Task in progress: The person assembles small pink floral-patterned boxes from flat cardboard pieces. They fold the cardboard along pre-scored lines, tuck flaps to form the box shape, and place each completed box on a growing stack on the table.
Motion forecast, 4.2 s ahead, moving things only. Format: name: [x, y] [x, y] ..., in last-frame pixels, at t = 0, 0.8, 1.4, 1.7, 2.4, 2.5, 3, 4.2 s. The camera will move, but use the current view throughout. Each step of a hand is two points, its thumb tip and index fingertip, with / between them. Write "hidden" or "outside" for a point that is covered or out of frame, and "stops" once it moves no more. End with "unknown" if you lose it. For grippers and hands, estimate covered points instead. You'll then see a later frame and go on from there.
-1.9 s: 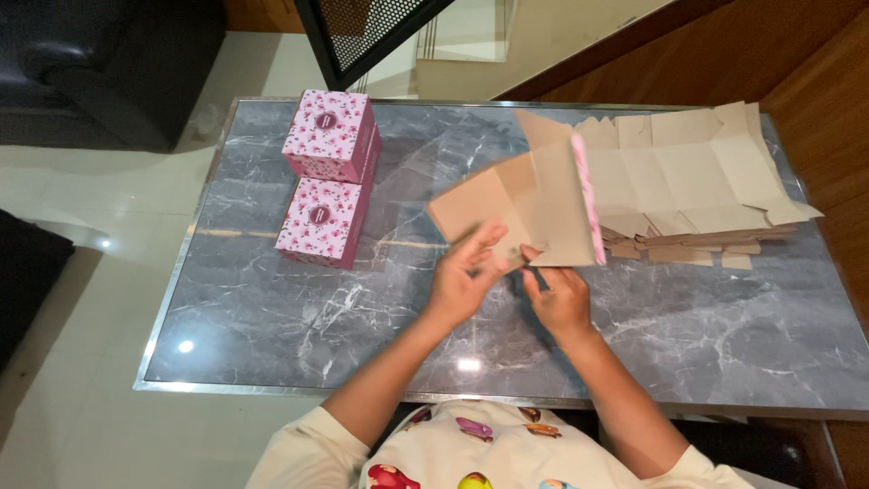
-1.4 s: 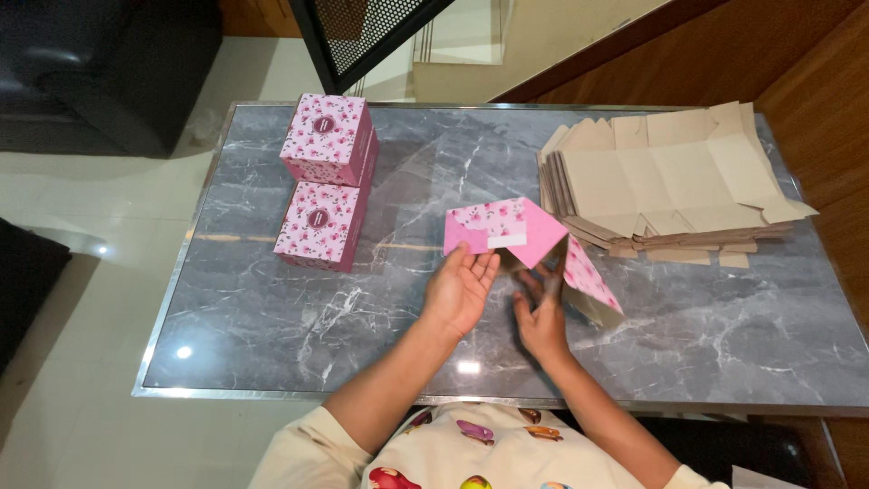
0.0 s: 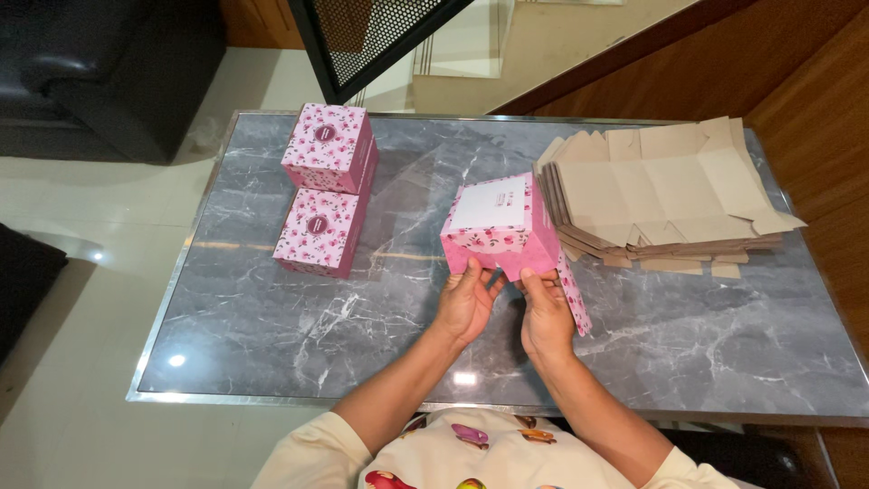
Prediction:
pink floral cardboard box: [502, 231] [502, 243] [511, 239] [472, 290] [468, 262] [470, 265] [461, 267] [459, 278]
left hand: [470, 258]/[486, 243] [487, 272]/[510, 261] [457, 320]/[460, 326] [428, 323]/[410, 245] [427, 283]/[414, 247] [432, 272]/[413, 234] [418, 257]/[415, 238] [436, 307]/[417, 246]
right hand: [528, 272]/[533, 270] [525, 270]/[527, 254] [512, 268]/[515, 251] [526, 324]/[510, 315] [524, 307]/[544, 254] [519, 293]/[539, 250] [500, 286]/[519, 249] [498, 313]/[513, 289]

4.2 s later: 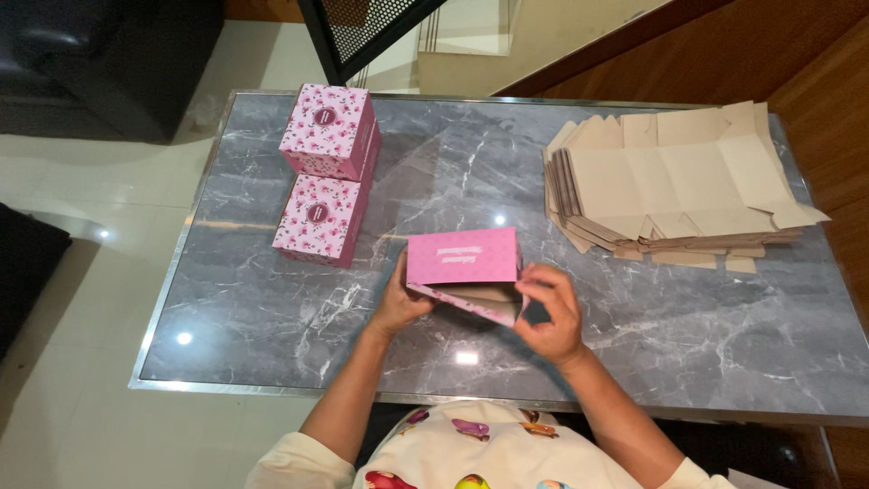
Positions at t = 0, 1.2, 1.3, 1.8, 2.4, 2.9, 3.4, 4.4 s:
pink floral cardboard box: [464, 272] [457, 272] [457, 270] [474, 258] [475, 258] [476, 272] [469, 288] [307, 205]
left hand: [440, 301]/[422, 238] [433, 293]/[420, 236] [433, 293]/[420, 237] [440, 261]/[432, 218] [447, 268]/[433, 224] [443, 272]/[437, 241] [432, 354]/[428, 259] [348, 246]/[265, 217]
right hand: [504, 309]/[520, 285] [494, 310]/[512, 298] [492, 307]/[514, 290] [511, 282]/[512, 260] [513, 279]/[513, 252] [509, 279]/[509, 254] [498, 240]/[485, 247] [506, 265]/[495, 255]

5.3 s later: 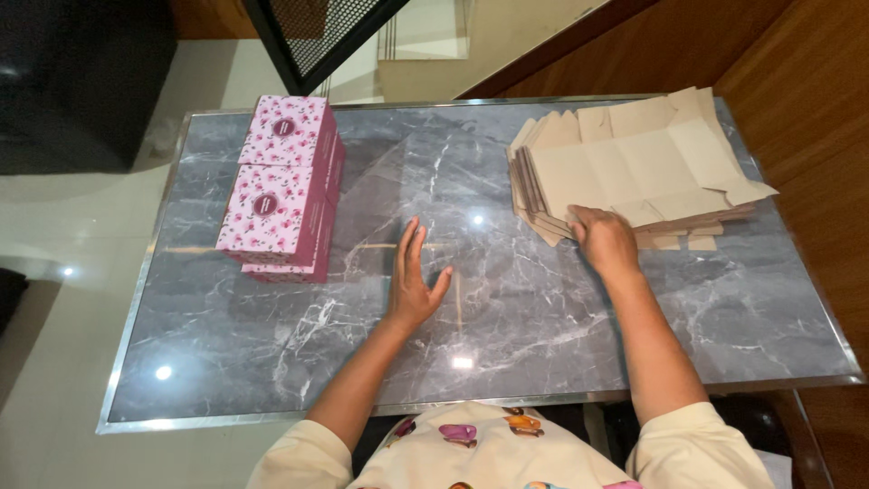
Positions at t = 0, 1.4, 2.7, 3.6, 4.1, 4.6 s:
pink floral cardboard box: [641, 163] [447, 279] stops
left hand: [449, 267]/[419, 228] [343, 293]/[336, 258] [477, 295]/[466, 254] [393, 299]/[383, 259] [421, 334]/[410, 277] [419, 316]/[422, 289]
right hand: [572, 223]/[572, 206] [543, 298]/[567, 262] [473, 321]/[474, 286] [538, 280]/[549, 237] [537, 286]/[546, 240] [541, 340]/[527, 306]

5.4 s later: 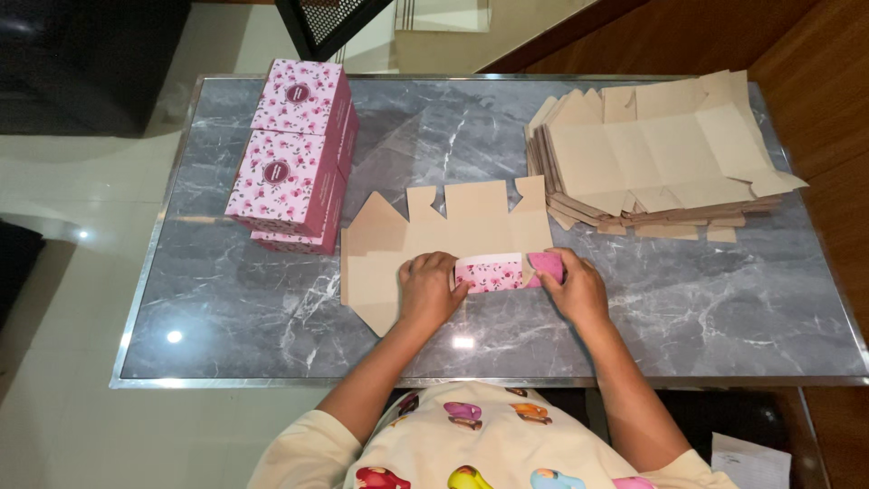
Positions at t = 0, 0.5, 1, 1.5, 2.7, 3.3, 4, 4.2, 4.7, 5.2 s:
pink floral cardboard box: [455, 247] [462, 237] [460, 239] [454, 242] [441, 262] [446, 234] [455, 198] [468, 170] [507, 223] [498, 225]
left hand: [467, 288]/[454, 264] [476, 262]/[473, 258] [482, 260]/[478, 258] [485, 266]/[479, 264] [459, 232]/[482, 243] [476, 230]/[490, 230] [505, 231]/[523, 235] [505, 249]/[509, 239] [481, 250]/[486, 222] [493, 257]/[490, 238]
right hand: [541, 274]/[550, 253] [538, 284]/[539, 281] [532, 267]/[537, 264] [518, 275]/[525, 266] [545, 279]/[519, 260] [521, 287]/[514, 260] [517, 268]/[538, 226] [510, 273]/[530, 228] [543, 236]/[555, 212] [536, 239]/[547, 239]

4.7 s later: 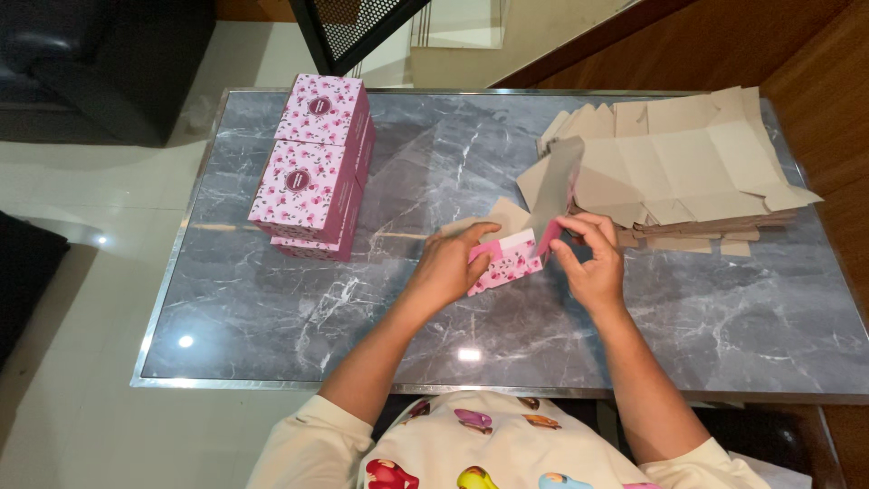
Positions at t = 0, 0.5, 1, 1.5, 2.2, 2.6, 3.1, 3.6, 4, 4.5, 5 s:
pink floral cardboard box: [516, 228] [507, 230] [491, 234] [498, 221] [494, 243] [497, 244] [488, 221] [494, 217] [503, 218] [514, 227] [539, 225]
left hand: [490, 254]/[495, 228] [502, 262]/[500, 243] [498, 269]/[501, 260] [480, 274]/[486, 264] [408, 222]/[445, 219] [426, 228]/[446, 220] [472, 244]/[486, 241] [478, 248]/[490, 237] [486, 252]/[502, 242] [489, 255]/[507, 246] [517, 300]/[524, 281]
right hand: [552, 242]/[563, 218] [545, 245]/[555, 244] [526, 259]/[539, 234] [541, 248]/[545, 230] [571, 288]/[576, 271] [573, 290]/[575, 278] [542, 270]/[521, 249] [536, 240]/[540, 243] [545, 246]/[551, 247] [550, 250]/[557, 250] [530, 239]/[535, 233]

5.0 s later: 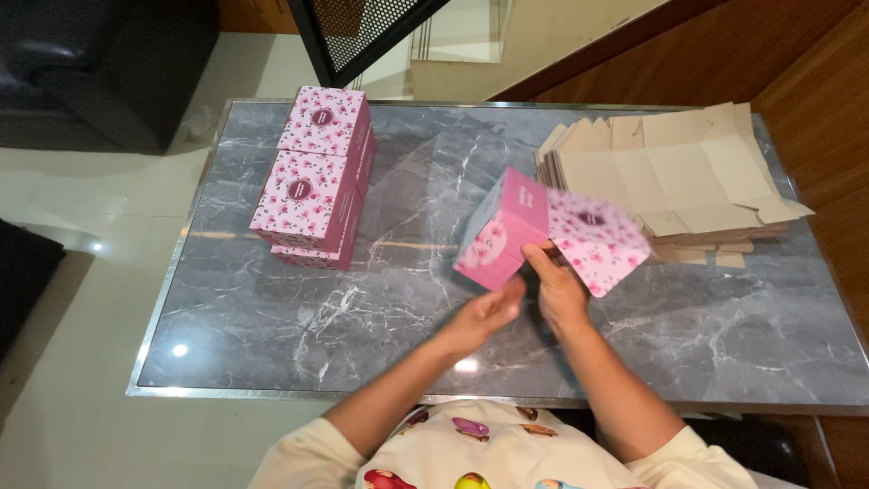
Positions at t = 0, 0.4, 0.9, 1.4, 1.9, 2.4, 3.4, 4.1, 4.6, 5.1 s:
pink floral cardboard box: [536, 234] [488, 267] [479, 264] [474, 263] [476, 265] [494, 266] [463, 256] [469, 252] [472, 252] [461, 291]
left hand: [515, 308]/[522, 288] [437, 302]/[413, 235] [449, 274]/[421, 236] [436, 258]/[437, 243] [432, 261]/[436, 258] [453, 287]/[428, 233] [432, 277]/[422, 222] [441, 265]/[428, 219] [445, 262]/[431, 222] [427, 263]/[419, 248]
right hand: [528, 247]/[533, 241] [524, 313]/[513, 292] [533, 295]/[550, 240] [513, 275]/[533, 239] [505, 275]/[522, 241] [518, 282]/[540, 250] [502, 282]/[511, 249] [505, 273]/[508, 246] [508, 268]/[510, 244] [490, 274]/[484, 254]

